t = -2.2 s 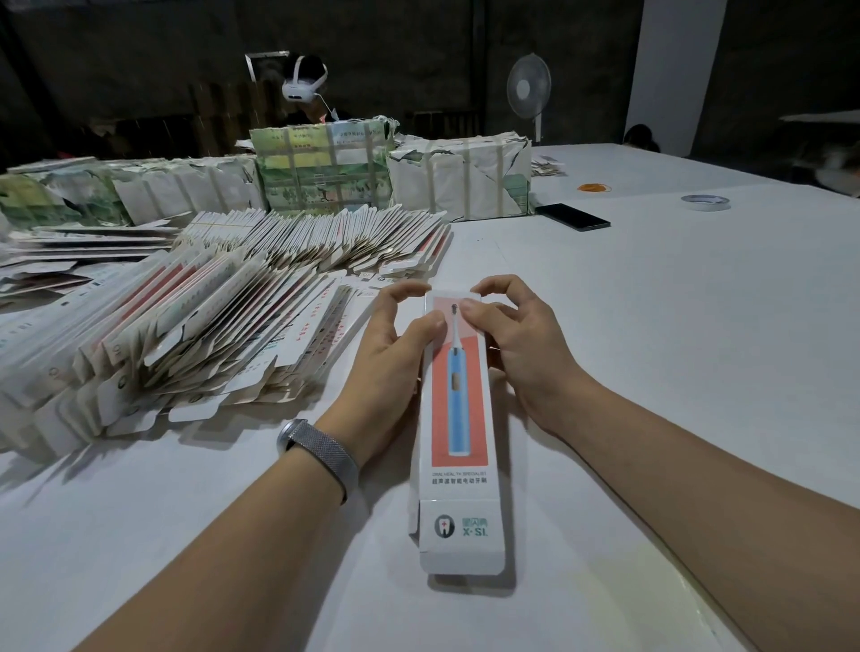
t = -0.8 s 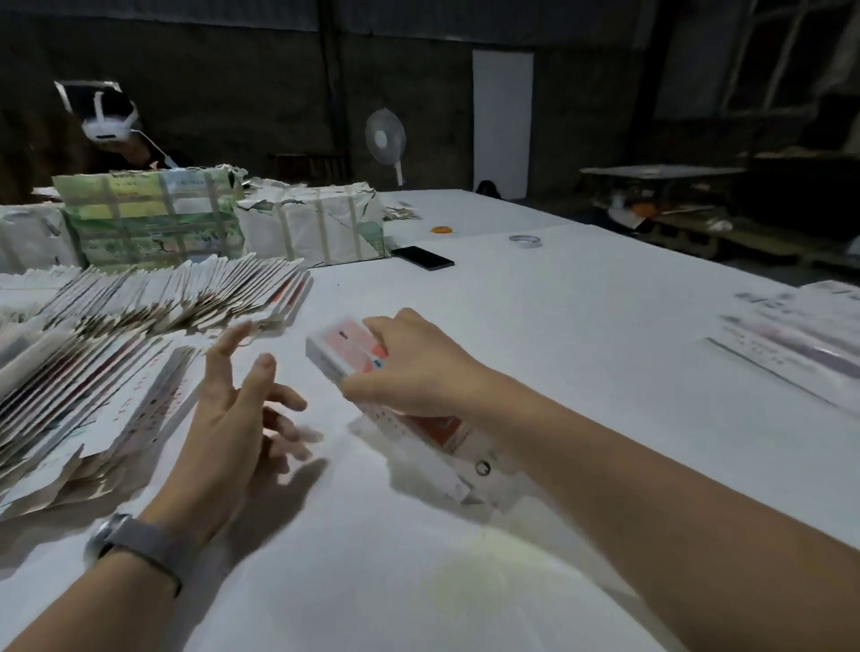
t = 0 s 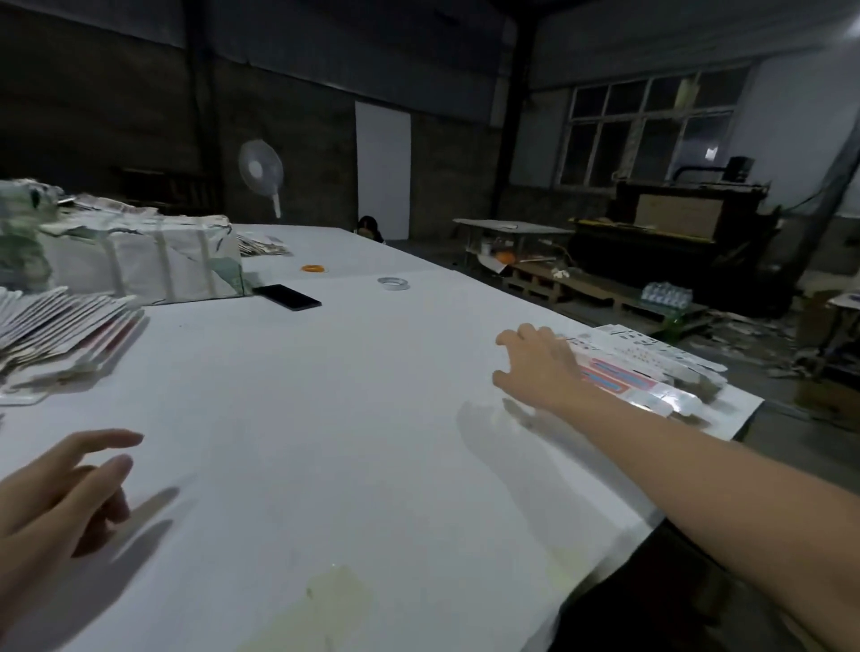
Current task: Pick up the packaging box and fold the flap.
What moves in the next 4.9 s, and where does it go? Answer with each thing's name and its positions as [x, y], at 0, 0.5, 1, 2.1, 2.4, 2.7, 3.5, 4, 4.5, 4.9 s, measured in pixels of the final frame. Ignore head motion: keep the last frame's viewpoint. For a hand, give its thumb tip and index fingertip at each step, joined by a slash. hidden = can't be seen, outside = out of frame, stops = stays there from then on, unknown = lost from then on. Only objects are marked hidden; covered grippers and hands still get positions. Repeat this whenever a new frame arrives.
white and red toothbrush box: [615, 379] [520, 379] hidden hidden hidden hidden hidden hidden hidden hidden
white and red toothbrush box: hidden hidden outside [90, 468] [67, 493] [71, 491] [72, 491] [80, 484] [100, 488] [107, 495]
right hand: [495, 370]/[499, 340] [44, 435]/[48, 413] [71, 455]/[47, 458] [95, 409]/[90, 382] [107, 404]/[72, 378] [70, 427]/[142, 366] [55, 435]/[59, 398] [80, 424]/[40, 410] [98, 419]/[53, 423] [104, 416]/[76, 389]

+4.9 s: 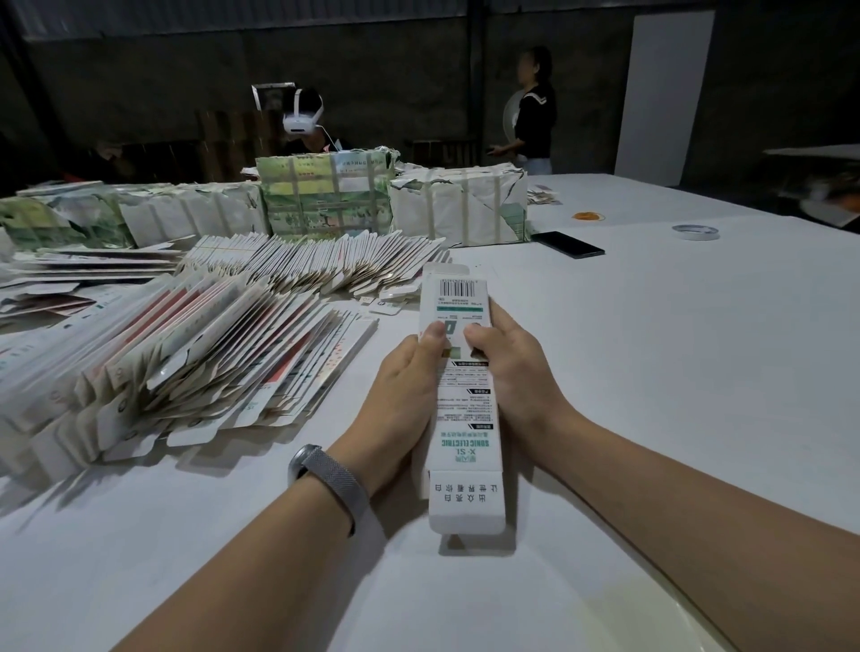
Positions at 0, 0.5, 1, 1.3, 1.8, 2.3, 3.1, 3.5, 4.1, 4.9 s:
white and red toothbrush box: [464, 397] [455, 419] [472, 437] [475, 444] [478, 440] [476, 442] [485, 456] [485, 457] [469, 454] [451, 456]
left hand: [441, 321]/[472, 338] [410, 315]/[407, 304] [433, 327]/[445, 320] [442, 332]/[452, 330] [444, 330]/[440, 313] [441, 335]/[450, 328] [456, 344]/[466, 338] [465, 346]/[475, 337] [466, 358]/[473, 325] [469, 368]/[473, 327]
right hand: [463, 330]/[445, 303] [448, 343]/[441, 293] [469, 322]/[458, 325] [471, 332]/[466, 331] [467, 332]/[463, 311] [465, 334]/[460, 322] [463, 340]/[465, 337] [458, 346]/[461, 343] [464, 335]/[459, 342] [473, 340]/[469, 343]

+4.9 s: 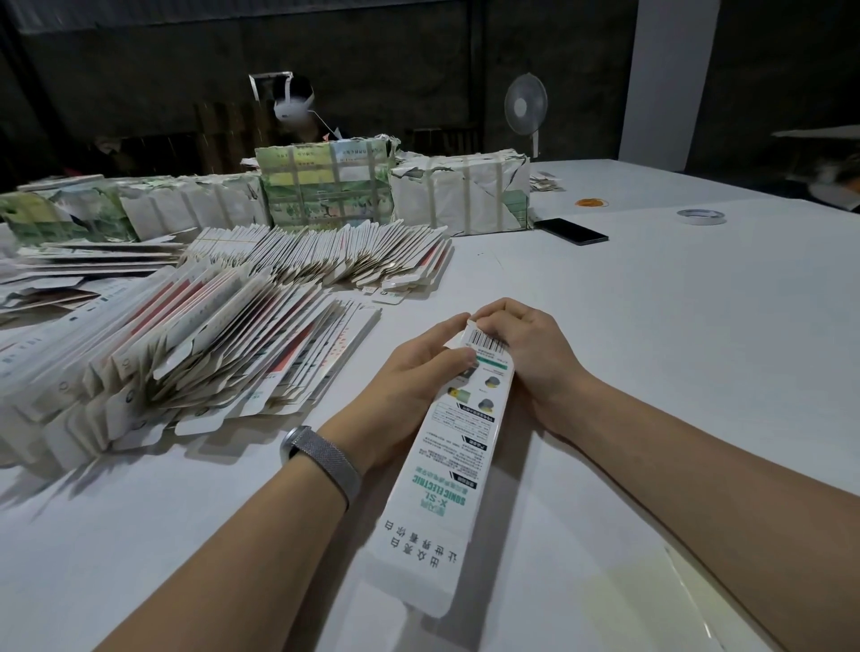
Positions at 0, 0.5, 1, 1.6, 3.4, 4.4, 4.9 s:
white and red toothbrush box: [457, 441] [458, 436] [472, 419] [473, 420] outside hidden hidden
white and red toothbrush box: hidden hidden hidden hidden hidden [350, 338] [390, 347]
left hand: [473, 355]/[477, 314] [459, 343]/[465, 316] [447, 331]/[444, 307] [447, 329]/[447, 303] [463, 335]/[476, 335] [365, 361]/[341, 361] [412, 375]/[418, 357]
right hand: [477, 328]/[472, 330] [487, 315]/[479, 306] [462, 321]/[474, 301] [467, 314]/[478, 307] [846, 287]/[829, 283] [431, 372]/[416, 378] [433, 369]/[418, 375]

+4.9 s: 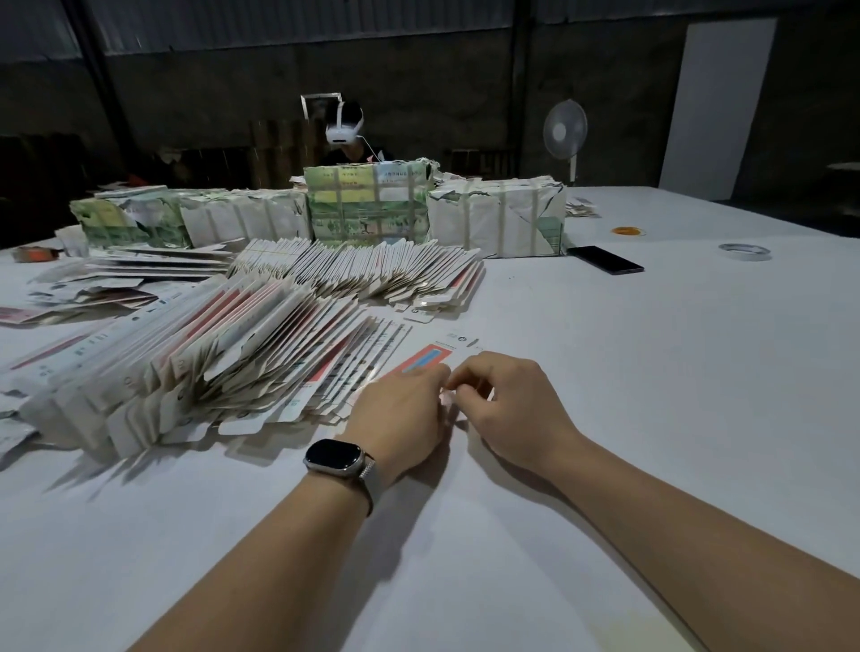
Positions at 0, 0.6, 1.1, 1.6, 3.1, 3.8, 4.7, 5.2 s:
white and red toothbrush box: [419, 366] [425, 317] [467, 376] [461, 376] [485, 432] [490, 452] [485, 452] [496, 465]
left hand: [439, 395]/[445, 378] [387, 314]/[410, 281] [425, 326]/[464, 331] [428, 318]/[484, 331] [453, 320]/[462, 319] [467, 334]/[471, 340] [468, 344]/[474, 342] [488, 352]/[487, 351]
right hand: [460, 391]/[445, 396] [475, 357]/[467, 352] [473, 342]/[461, 338] [470, 336]/[457, 319] [489, 332]/[475, 301] [487, 345]/[482, 336] [482, 352]/[470, 340] [480, 342]/[489, 356]

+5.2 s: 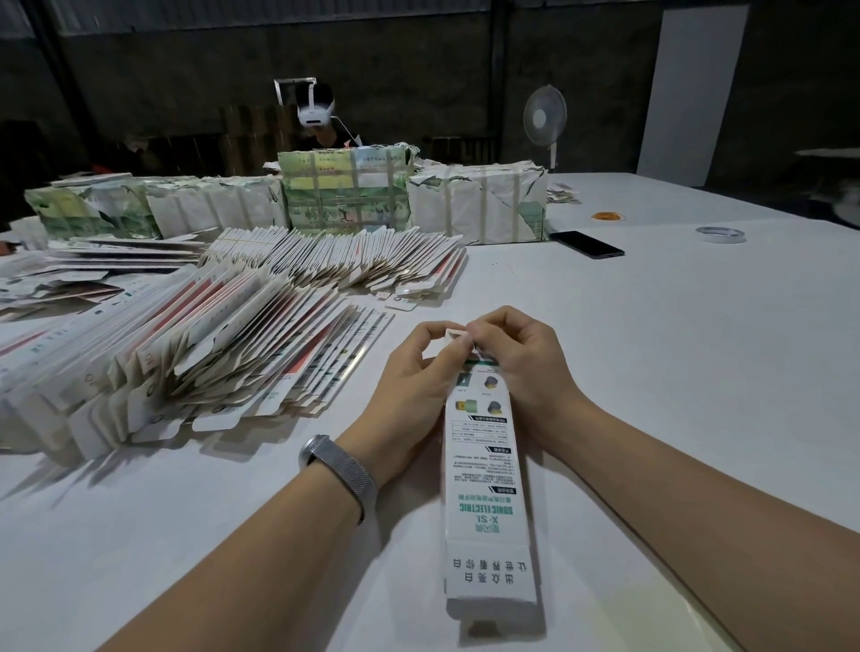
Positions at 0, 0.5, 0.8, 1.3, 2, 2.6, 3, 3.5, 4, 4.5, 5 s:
white and red toothbrush box: [482, 450] [476, 439] [462, 443] [459, 448] [466, 452] [453, 447] [458, 431] [452, 436] [455, 444] [450, 448] [454, 438]
left hand: [472, 336]/[471, 335] [474, 339]/[480, 318] [462, 343]/[469, 305] [465, 345]/[473, 309] [473, 354]/[475, 314] [467, 350]/[472, 319] [451, 338]/[449, 313] [448, 342]/[455, 314] [456, 342]/[462, 301] [449, 345]/[463, 323] [442, 341]/[452, 321]
right hand: [463, 327]/[473, 341] [475, 330]/[486, 340] [475, 329]/[470, 337] [473, 333]/[479, 343] [477, 327]/[470, 336] [492, 315]/[478, 315] [461, 338]/[474, 310] [476, 313]/[485, 324] [484, 331]/[496, 335] [480, 320]/[486, 337] [461, 337]/[465, 328]

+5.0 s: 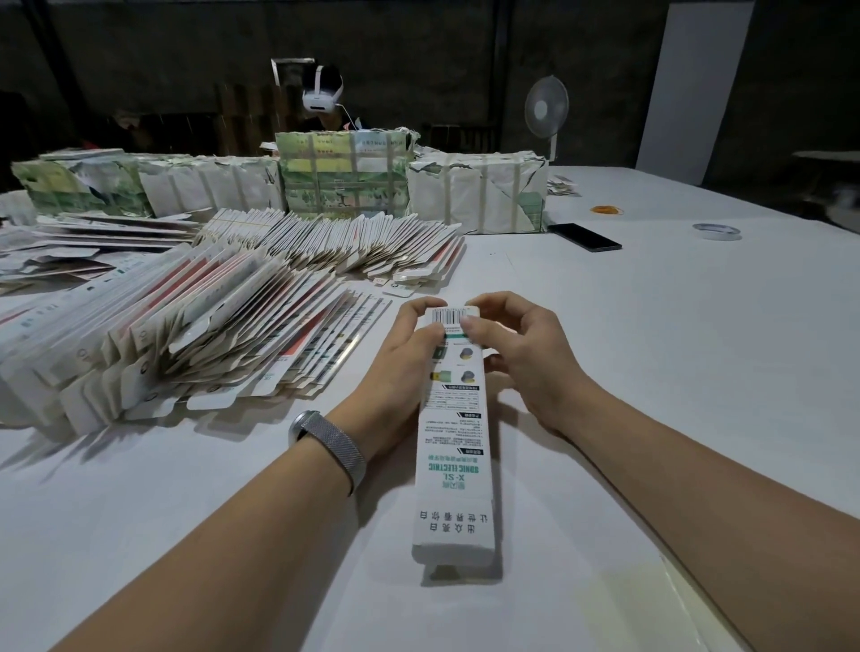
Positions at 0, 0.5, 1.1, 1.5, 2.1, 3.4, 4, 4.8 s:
white and red toothbrush box: [453, 419] [482, 404] [721, 346] outside outside hidden hidden hidden
white and red toothbrush box: hidden hidden hidden hidden hidden [362, 323] [376, 322] [457, 303]
right hand: [460, 323]/[465, 314] [467, 313]/[468, 306] [607, 351]/[601, 283] outside [735, 303]/[725, 292] [445, 350]/[430, 355] [448, 349]/[432, 354] [460, 293]/[452, 288]

